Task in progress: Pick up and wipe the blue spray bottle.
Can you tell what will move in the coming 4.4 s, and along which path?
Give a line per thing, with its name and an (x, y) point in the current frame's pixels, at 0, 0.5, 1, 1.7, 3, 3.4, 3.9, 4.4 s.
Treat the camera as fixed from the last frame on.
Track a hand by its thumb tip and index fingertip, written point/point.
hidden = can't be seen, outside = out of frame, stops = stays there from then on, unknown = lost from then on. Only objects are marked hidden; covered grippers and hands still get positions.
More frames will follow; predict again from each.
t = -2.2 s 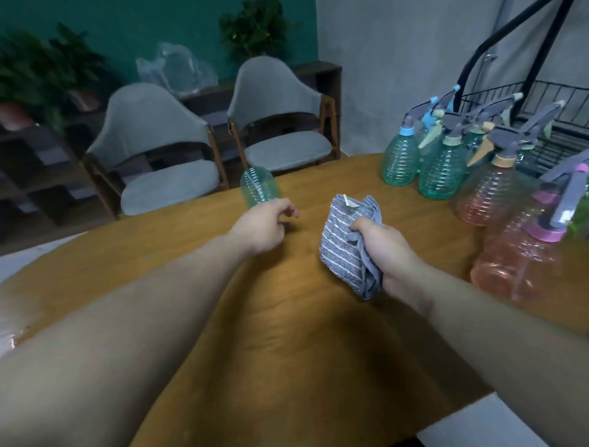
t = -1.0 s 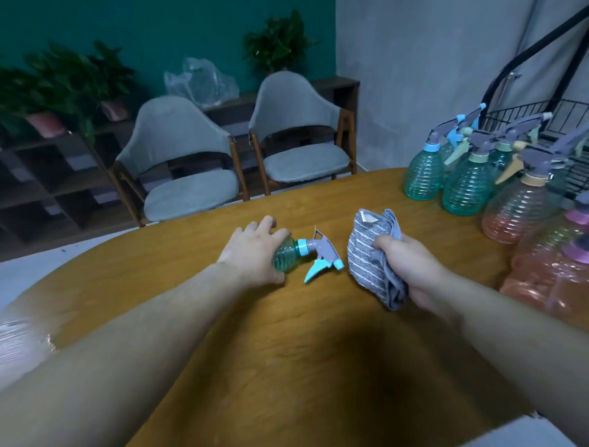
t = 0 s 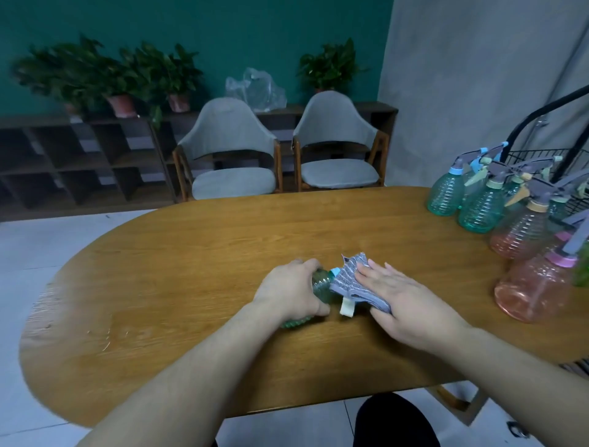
teal spray bottle with blue trigger: (318, 289) (314, 290) (308, 290) (301, 298) (284, 304) (282, 303) (281, 297) (289, 285)
gray striped cloth: (357, 284) (360, 298) (349, 271) (349, 253) (290, 239) (269, 243) (263, 250) (296, 233)
left hand: (328, 310)/(319, 264) (330, 305)/(321, 262) (332, 301)/(320, 261) (321, 283)/(320, 282) (287, 263)/(310, 278) (285, 264)/(305, 280) (281, 257)/(302, 268) (274, 256)/(303, 268)
right hand: (364, 302)/(352, 263) (371, 327)/(355, 294) (358, 270)/(339, 265) (354, 244)/(338, 244) (290, 254)/(285, 229) (277, 258)/(261, 234) (274, 242)/(251, 241) (293, 229)/(279, 249)

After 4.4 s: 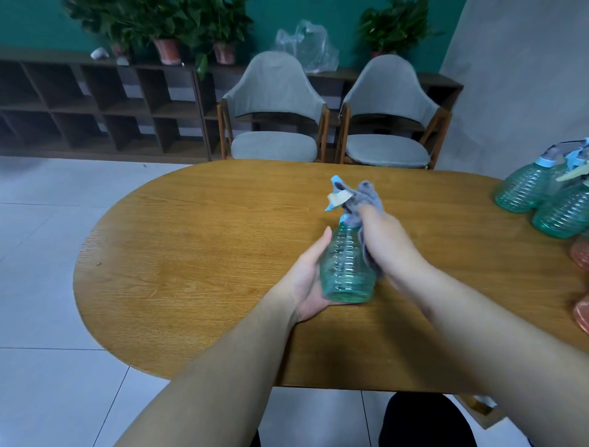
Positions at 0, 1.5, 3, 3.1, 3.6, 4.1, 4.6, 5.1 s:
teal spray bottle with blue trigger: (348, 264) (343, 265) (335, 265) (330, 266) (333, 244) (345, 266) (331, 261) (333, 252)
gray striped cloth: (364, 207) (332, 228) (333, 236) (331, 248) (340, 275) (341, 229) (330, 259) (342, 264)
left hand: (331, 230)/(360, 247) (331, 239)/(354, 242) (326, 238)/(353, 245) (323, 238)/(350, 242) (322, 226)/(353, 243) (332, 238)/(355, 242) (318, 239)/(348, 244) (324, 227)/(356, 241)
right hand: (362, 203)/(343, 222) (339, 220)/(337, 200) (344, 232)/(333, 212) (342, 246)/(326, 226) (348, 276)/(339, 252) (353, 218)/(344, 202) (341, 260)/(326, 243) (349, 256)/(339, 232)

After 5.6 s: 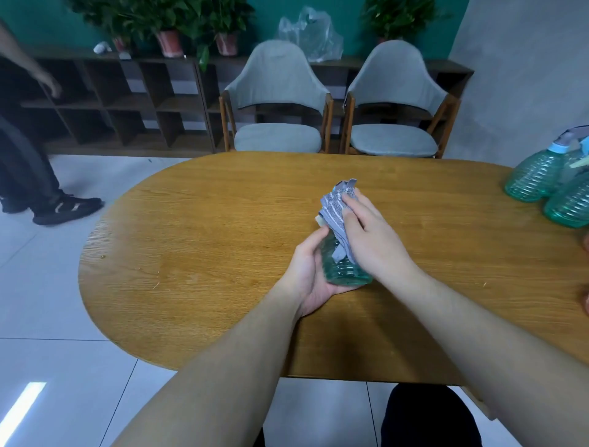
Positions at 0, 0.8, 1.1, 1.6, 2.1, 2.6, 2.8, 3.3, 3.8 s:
teal spray bottle with blue trigger: (343, 255) (341, 235) (340, 252) (333, 254) (334, 234) (345, 256) (343, 256) (332, 250) (353, 260)
gray striped cloth: (337, 217) (339, 265) (344, 243) (335, 247) (336, 269) (357, 239) (349, 232) (336, 262) (366, 262)
left hand: (331, 226)/(355, 232) (329, 217)/(362, 234) (333, 233)/(358, 236) (326, 233)/(353, 237) (320, 216)/(355, 236) (340, 227)/(363, 235) (335, 230)/(356, 236) (323, 214)/(358, 235) (352, 237)/(375, 244)
right hand: (348, 207)/(339, 191) (345, 263)/(337, 236) (354, 227)/(344, 204) (345, 235)/(335, 215) (348, 268)/(339, 243) (369, 218)/(360, 203) (363, 214)/(356, 199) (347, 254)/(337, 229) (377, 246)/(369, 220)

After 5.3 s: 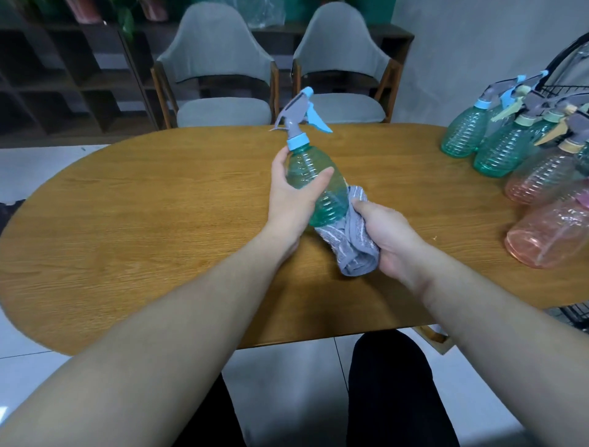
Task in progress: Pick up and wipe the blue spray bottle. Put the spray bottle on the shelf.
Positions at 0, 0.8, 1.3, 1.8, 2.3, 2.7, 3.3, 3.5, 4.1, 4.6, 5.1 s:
teal spray bottle with blue trigger: (315, 180) (356, 145) (442, 135) (562, 119) outside outside outside outside outside outside outside
gray striped cloth: (351, 238) (351, 206) stops
pink spray bottle with pink collar: (547, 232) (547, 232) (547, 235) (548, 237) outside outside outside outside outside outside outside
left hand: (330, 173)/(296, 149) (359, 113)/(352, 112) unknown
right hand: (353, 201)/(342, 207) (387, 180)/(378, 182) unknown

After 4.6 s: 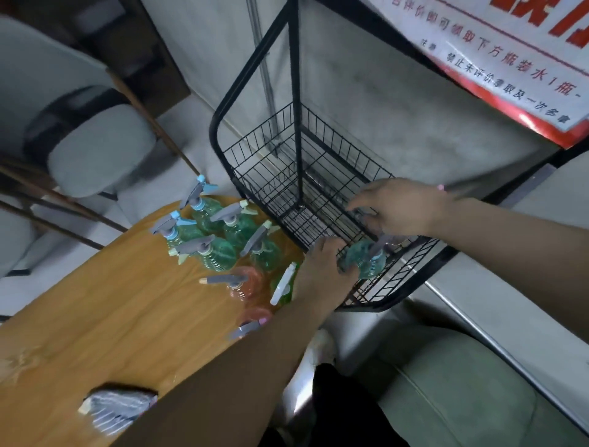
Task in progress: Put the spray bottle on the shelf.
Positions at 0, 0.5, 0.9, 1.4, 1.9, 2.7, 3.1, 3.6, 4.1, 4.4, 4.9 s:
pink spray bottle with pink collar: (253, 323) (253, 323) (264, 318) (292, 266) (341, 227) (349, 225) (344, 229) stops
lime green spray bottle with white head: (288, 286) (288, 286) (289, 288) (324, 229) (365, 202) stops
peach spray bottle with tan trigger: (245, 282) (245, 282) (245, 282) (245, 282) (245, 282) (245, 282) (245, 282) (245, 282) (245, 284) (246, 268) (265, 196)
teal spray bottle with pale green trigger: (265, 253) (265, 253) (265, 253) (265, 253) (265, 253) (265, 253) (265, 253) (265, 253) (263, 251) (272, 233) (318, 167)
left hand: (357, 263)/(344, 241) (266, 329)/(254, 292) (254, 323)/(253, 334) (285, 242)/(283, 253) (346, 200)/(343, 210) (353, 209)/(350, 219) (342, 213)/(327, 204) (238, 281)/(240, 265) (228, 269)/(233, 265) (229, 247)/(238, 244) (251, 152)/(268, 144)
right hand: (364, 221)/(344, 209) (281, 289)/(257, 275) (285, 291)/(276, 284) (329, 208)/(323, 210) (380, 180)/(365, 178) (386, 182)/(363, 189) (353, 178)/(334, 164) (270, 235)/(247, 225) (261, 232)/(261, 237) (271, 207)/(273, 210) (323, 126)/(318, 129)

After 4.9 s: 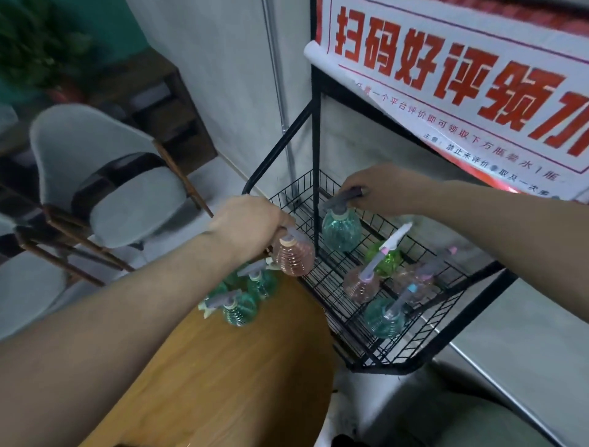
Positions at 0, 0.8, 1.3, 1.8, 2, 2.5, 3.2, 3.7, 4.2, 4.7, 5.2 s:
peach spray bottle with tan trigger: (294, 253) (331, 256) (337, 260) stops
teal spray bottle with pale green trigger: (341, 229) (358, 234) stops
teal spray bottle with pale green trigger: (261, 281) (261, 281) (261, 281) (261, 281) (261, 281) (261, 281) (262, 283) (271, 273) (283, 240) (326, 207) (337, 213)
teal spray bottle with pale green trigger: (238, 308) (238, 308) (238, 308) (238, 308) (238, 308) (238, 308) (237, 303) (237, 307) (242, 296) (288, 219) (317, 231)
left hand: (289, 220)/(302, 212) (335, 242)/(335, 239) (333, 243)/(343, 242) (334, 242)/(338, 241) (322, 244)/(323, 238) (247, 284)/(249, 268) (224, 291)/(230, 278) (211, 308)/(228, 303) (234, 266)/(232, 270) (279, 188)/(275, 193) (312, 202)/(310, 211)
right hand: (348, 198)/(344, 199) (370, 212)/(364, 217) (378, 209)/(369, 215) (379, 209)/(363, 195) (374, 207)/(357, 192) (287, 247)/(274, 239) (254, 264)/(259, 264) (262, 254)/(266, 256) (279, 211)/(279, 212) (327, 175)/(327, 181) (342, 187)/(342, 192)

